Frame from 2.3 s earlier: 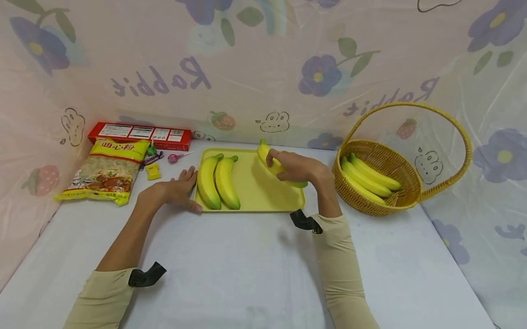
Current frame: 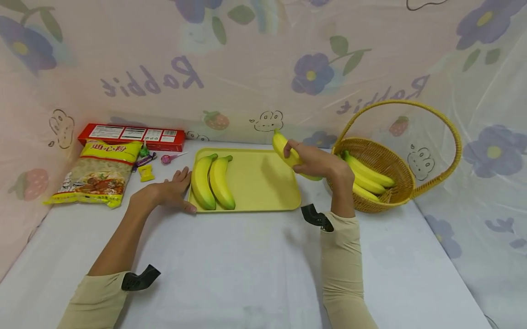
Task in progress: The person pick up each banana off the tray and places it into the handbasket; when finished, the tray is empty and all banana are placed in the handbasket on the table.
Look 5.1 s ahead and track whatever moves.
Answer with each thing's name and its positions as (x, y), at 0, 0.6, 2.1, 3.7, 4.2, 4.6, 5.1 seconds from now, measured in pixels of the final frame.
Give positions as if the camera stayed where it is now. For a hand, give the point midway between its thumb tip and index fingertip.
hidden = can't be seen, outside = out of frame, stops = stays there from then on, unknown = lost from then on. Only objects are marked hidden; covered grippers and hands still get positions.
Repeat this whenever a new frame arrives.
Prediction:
yellow banana: (292, 160) (341, 161) hidden hidden hidden hidden (372, 164)
right hand: (292, 163) (340, 159) unknown

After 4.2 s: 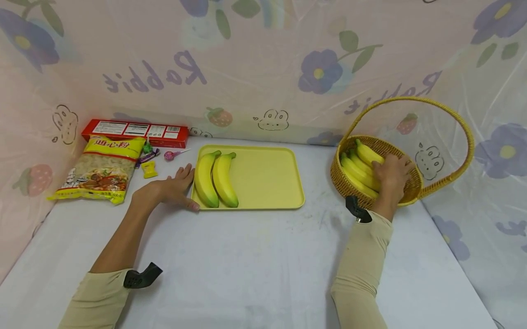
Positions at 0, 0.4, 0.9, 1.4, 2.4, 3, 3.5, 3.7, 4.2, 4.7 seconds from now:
yellow banana: (221, 179) (221, 179) (221, 179) (221, 179) (221, 179) (221, 179) (221, 179) (221, 179) (224, 181) (234, 187)

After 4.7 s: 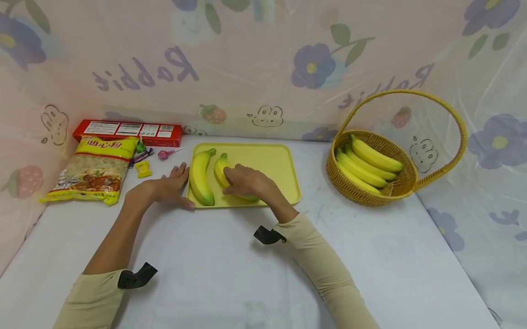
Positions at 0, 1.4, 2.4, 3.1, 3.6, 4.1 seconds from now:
yellow banana: (229, 185) (242, 170) (259, 164) (277, 153) (294, 146) (319, 144)
right hand: (230, 190) (237, 172) (251, 166) (268, 151) (293, 140) (317, 142)

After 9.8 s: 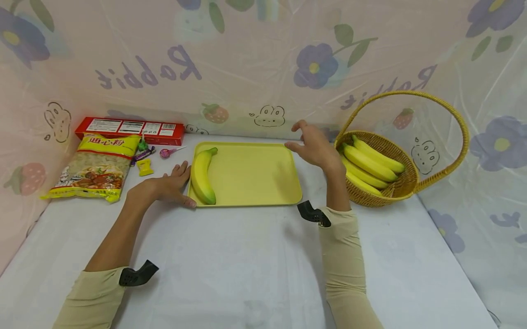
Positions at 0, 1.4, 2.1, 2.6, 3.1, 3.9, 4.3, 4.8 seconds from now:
yellow banana: (200, 175) (200, 175) (213, 176) (223, 177) (224, 173) (261, 147) (288, 139) (325, 132)
right hand: (291, 137) (204, 192) (216, 189) (222, 189) (224, 186) (262, 146) (290, 138) (329, 135)

